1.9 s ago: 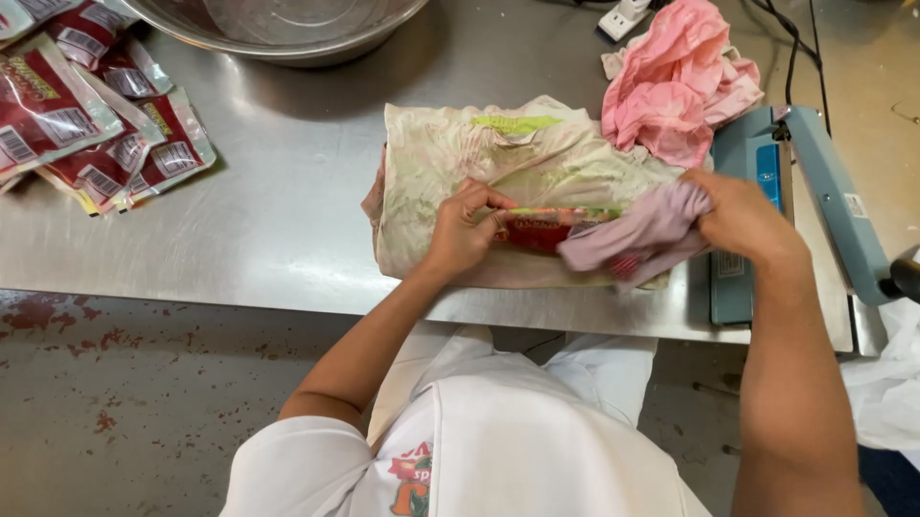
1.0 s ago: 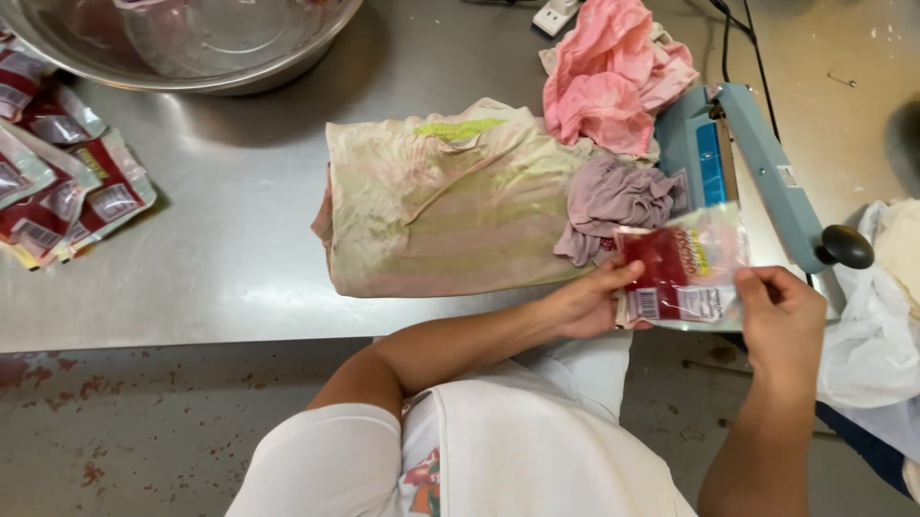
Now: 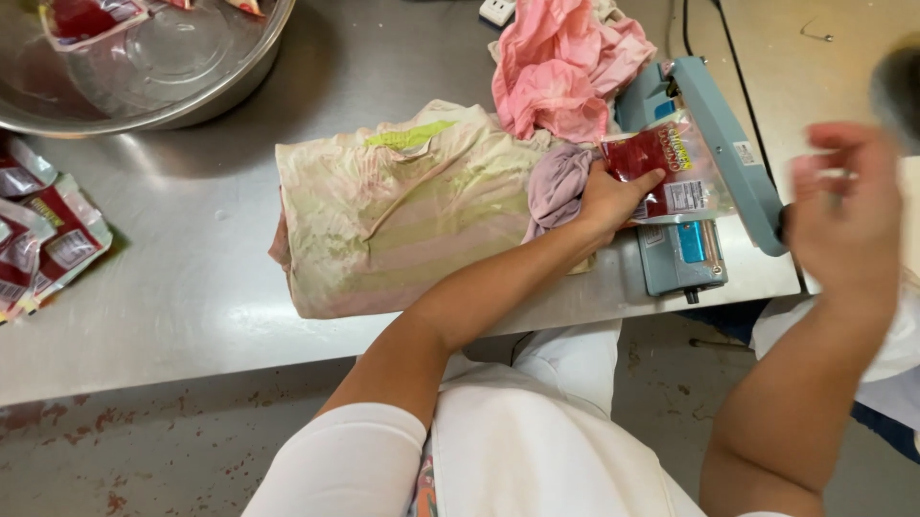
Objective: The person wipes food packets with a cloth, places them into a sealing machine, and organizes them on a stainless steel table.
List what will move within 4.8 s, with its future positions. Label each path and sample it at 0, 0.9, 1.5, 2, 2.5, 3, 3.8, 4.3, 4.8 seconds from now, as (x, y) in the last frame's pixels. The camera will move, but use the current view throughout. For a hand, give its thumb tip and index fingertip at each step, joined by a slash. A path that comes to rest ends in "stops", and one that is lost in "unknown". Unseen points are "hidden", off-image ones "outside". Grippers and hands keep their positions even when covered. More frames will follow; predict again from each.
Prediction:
red food packet: (661, 172) (648, 177) (650, 179) (649, 180) (651, 179) (659, 174) (445, 220) (438, 228) (437, 227)
lilac wiping cloth: (559, 184) (559, 184) (559, 184) (559, 184) (559, 184) (559, 184) (546, 202) (410, 174) (499, 200)
blue-grey heat sealer lever with black knob: (729, 152) (711, 164) (711, 166) (710, 169) (713, 167) (722, 165) (740, 151) stops
left hand: (662, 172)/(626, 162) (645, 165)/(631, 162) (642, 185)/(628, 163) (643, 187)/(627, 165) (641, 182)/(631, 165) (650, 178)/(633, 156) (396, 255)/(376, 251) (388, 256)/(384, 258) (384, 255)/(378, 258)
right hand: (807, 160)/(816, 137) (748, 240)/(744, 215) (754, 241)/(752, 228) (755, 242)/(746, 235) (758, 243)/(748, 235) (771, 230)/(754, 225) (586, 160)/(600, 150) (420, 186)/(418, 180) (513, 212)/(514, 198)

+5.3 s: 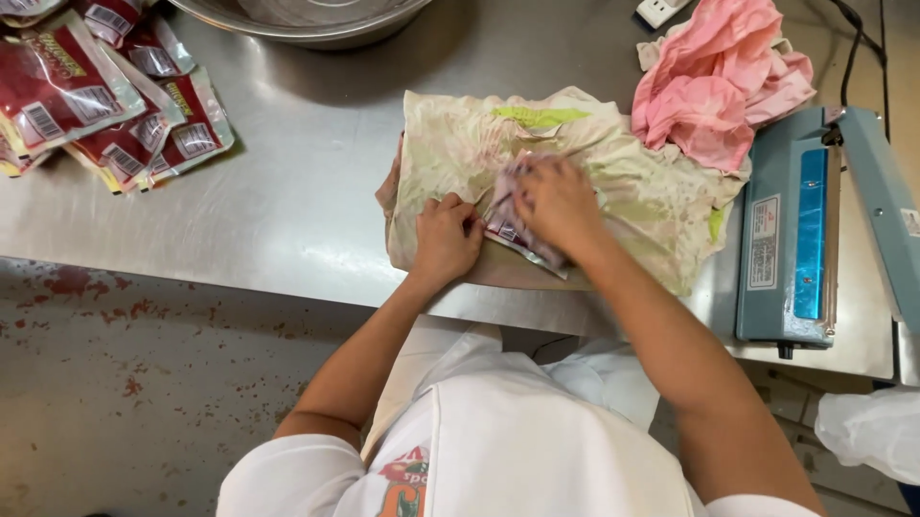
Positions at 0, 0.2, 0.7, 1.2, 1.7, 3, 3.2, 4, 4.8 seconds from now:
red food packet: (529, 223) (529, 219) (536, 211) (536, 203) (532, 200) (536, 210) (538, 211) (542, 214) (525, 211)
lilac wiping cloth: (525, 190) (534, 180) (601, 198) (648, 234) (641, 242) (600, 240) (586, 278) (645, 217) (575, 251)
left hand: (480, 226)/(475, 227) (481, 224)/(474, 227) (483, 222)/(474, 226) (568, 266)/(565, 248) (544, 256)/(544, 250) (545, 286)/(538, 270) (539, 281)/(539, 280) (477, 215)/(470, 207) (471, 214)/(462, 220)
right hand: (514, 200)/(518, 190) (526, 186)/(534, 175) (586, 209)/(599, 177) (634, 249)/(642, 219) (619, 260)/(630, 236) (584, 253)/(588, 232) (582, 295)/(557, 280) (653, 207)/(656, 163) (587, 250)/(588, 219)

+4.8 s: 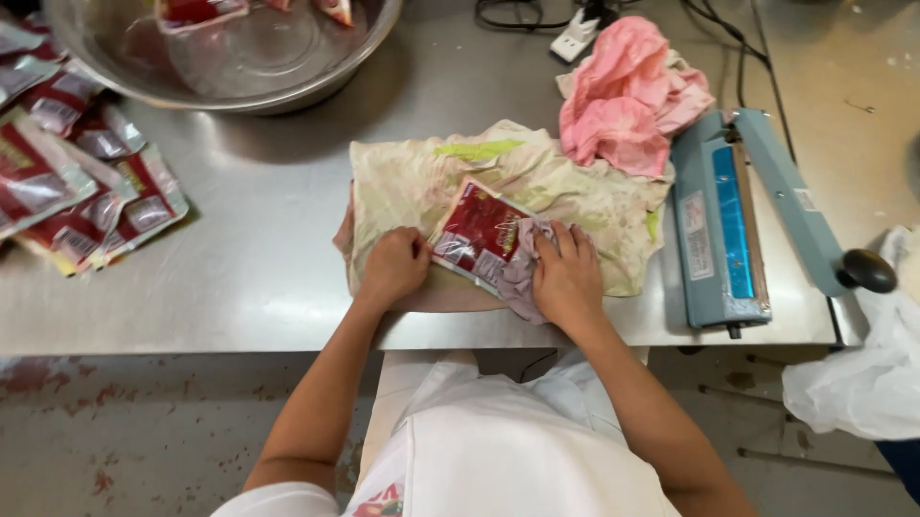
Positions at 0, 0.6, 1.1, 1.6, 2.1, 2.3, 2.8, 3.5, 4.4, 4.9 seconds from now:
red food packet: (483, 237) (482, 236) (483, 229) (465, 230) (51, 151) (13, 141) stops
red food packet: hidden (179, 43) (179, 43) (179, 43) (179, 43) (179, 43) (184, 21) outside (552, 278) (565, 258)
lilac wiping cloth: (530, 267) (533, 270) (532, 268) (536, 273) (532, 273) (530, 273) (538, 264) (599, 242) (633, 245) (633, 245)
left hand: (427, 247)/(419, 253) (433, 251)/(421, 254) (437, 246)/(421, 253) (427, 224)/(427, 232) outside outside (154, 4)/outside outside (556, 297)/(562, 282) (527, 250)/(528, 249)
right hand: (540, 264)/(536, 236) (538, 267)/(537, 239) (539, 265)/(539, 237) (540, 270)/(541, 243) (545, 269)/(542, 244) (542, 268)/(539, 244) (543, 265)/(539, 236) (621, 252)/(608, 225) (563, 261)/(567, 258) (615, 268)/(608, 271)

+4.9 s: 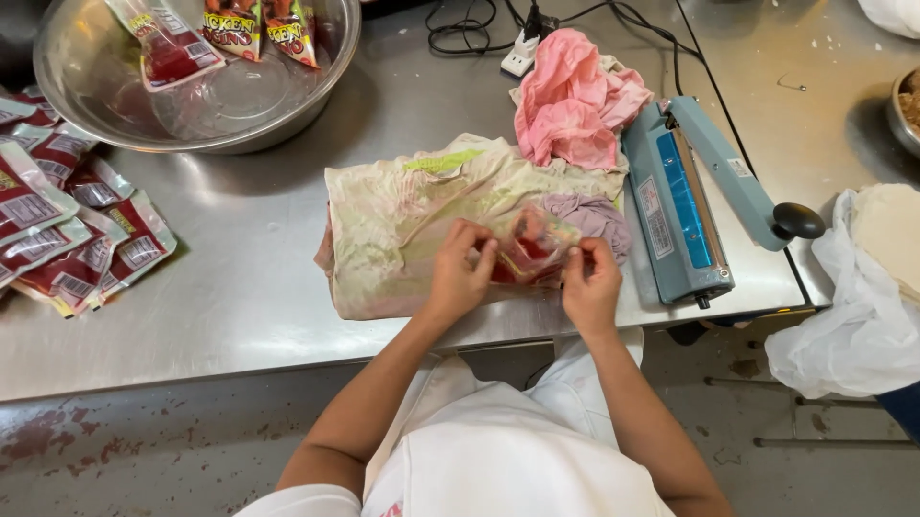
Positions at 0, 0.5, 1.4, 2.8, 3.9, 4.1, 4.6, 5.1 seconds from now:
red food packet: (532, 247) (526, 254) (519, 250) (491, 276) (515, 250) stops
lilac wiping cloth: (592, 224) (592, 224) (578, 236) (459, 253) (588, 185) (592, 181) stops
left hand: (493, 242)/(494, 241) (470, 236)/(474, 240) (473, 230)/(475, 234) (469, 244)/(456, 252) (469, 225)/(467, 226) stops
right hand: (578, 250)/(573, 253) (576, 256)/(575, 259) (584, 223)/(600, 218) (475, 274)/(460, 227) (572, 223)/(576, 177) (556, 243)/(562, 193) (559, 235)/(564, 195) (558, 233)/(564, 197)

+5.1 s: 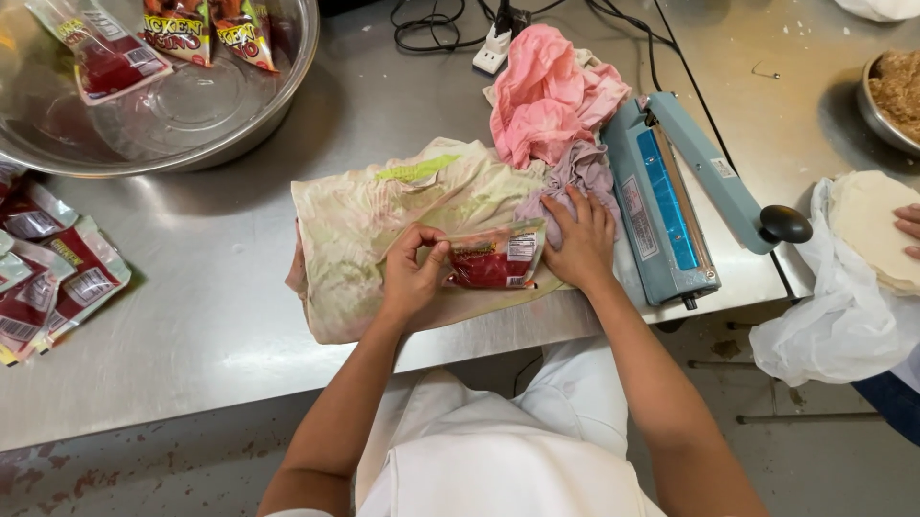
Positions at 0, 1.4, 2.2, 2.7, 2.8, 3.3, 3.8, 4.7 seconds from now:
right hand: (540, 239)/(544, 201) (538, 238)/(545, 202) (538, 237)/(545, 201) (538, 238)/(545, 201) (539, 236)/(544, 201) (539, 237)/(545, 201) (538, 236)/(545, 201) (566, 194)/(565, 172)

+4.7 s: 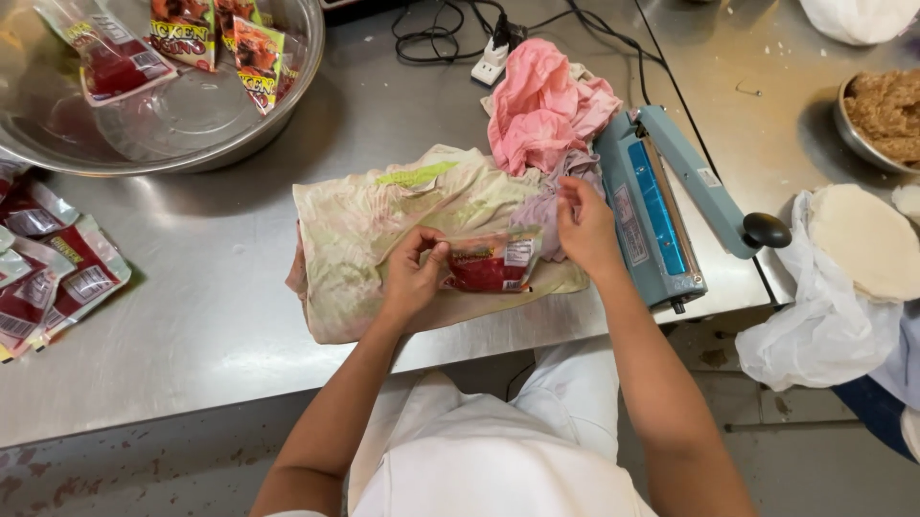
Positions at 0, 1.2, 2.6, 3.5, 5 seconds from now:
red food packet: (492, 261) (492, 262) (498, 273) (618, 291) (621, 214)
lilac wiping cloth: (561, 198) (696, 171) (594, 181) (521, 184) (521, 184)
blue-grey heat sealer lever with black knob: (699, 180) (699, 180) (699, 180) (699, 180) (674, 185)
left hand: (445, 242)/(446, 241) (447, 242)/(446, 241) (453, 255)/(454, 257) (596, 300)/(598, 283) (601, 227)/(598, 212)
right hand: (560, 202)/(559, 180) (809, 109)/(825, 81) (602, 144)/(609, 141) (667, 282)/(662, 292) (715, 251)/(711, 235)

